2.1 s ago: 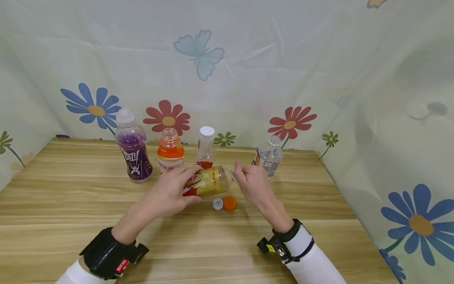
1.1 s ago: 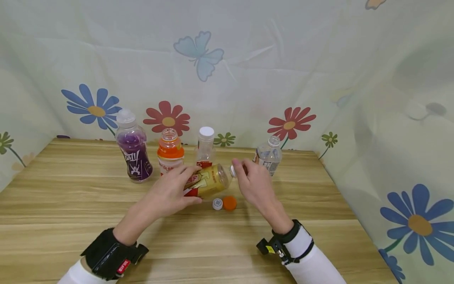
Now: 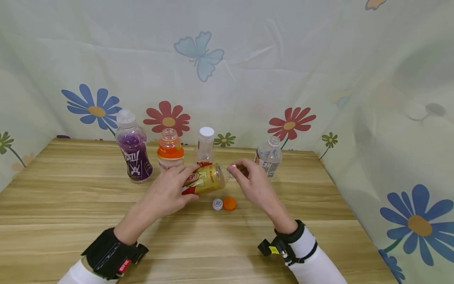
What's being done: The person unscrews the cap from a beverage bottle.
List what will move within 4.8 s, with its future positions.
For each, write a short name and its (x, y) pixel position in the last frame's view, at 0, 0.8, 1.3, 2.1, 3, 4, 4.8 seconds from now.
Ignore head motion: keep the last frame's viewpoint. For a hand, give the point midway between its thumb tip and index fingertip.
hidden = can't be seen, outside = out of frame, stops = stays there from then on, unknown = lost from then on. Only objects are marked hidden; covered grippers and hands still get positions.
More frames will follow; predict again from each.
right hand: (233, 168) (233, 172) (231, 172) (233, 171) (233, 171) (239, 175) (238, 176)

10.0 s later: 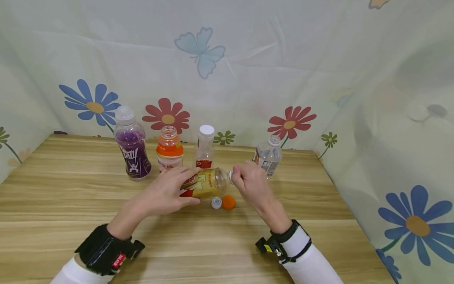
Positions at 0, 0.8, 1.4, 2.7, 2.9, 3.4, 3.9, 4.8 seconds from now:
right hand: (242, 176) (245, 174) (246, 174) (246, 175) (247, 174) (243, 174) (240, 174) (232, 169)

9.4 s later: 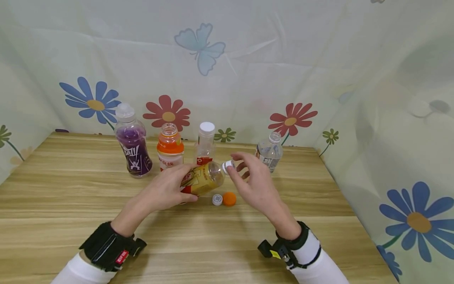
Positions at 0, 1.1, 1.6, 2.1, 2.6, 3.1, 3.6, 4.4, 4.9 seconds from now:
small white screw cap: (228, 167) (229, 171) (230, 171) (238, 170) (241, 190) (242, 197) (239, 198) hidden hidden
right hand: (232, 162) (231, 170) (233, 170) (239, 171) (245, 187) (249, 195) (243, 199) (219, 175) (217, 172)

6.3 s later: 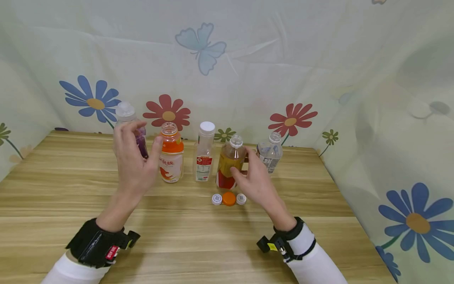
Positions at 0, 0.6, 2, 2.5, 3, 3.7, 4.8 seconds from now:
purple sports drink bottle: (133, 143) (132, 142) (131, 143) (138, 140) (161, 153) (175, 175) (188, 181)
left hand: (159, 130) (140, 127) (137, 126) (151, 126) (178, 143) (204, 169) (210, 177)
right hand: (238, 157) (241, 154) (245, 150) (247, 148) (246, 151) (228, 159) (228, 166)

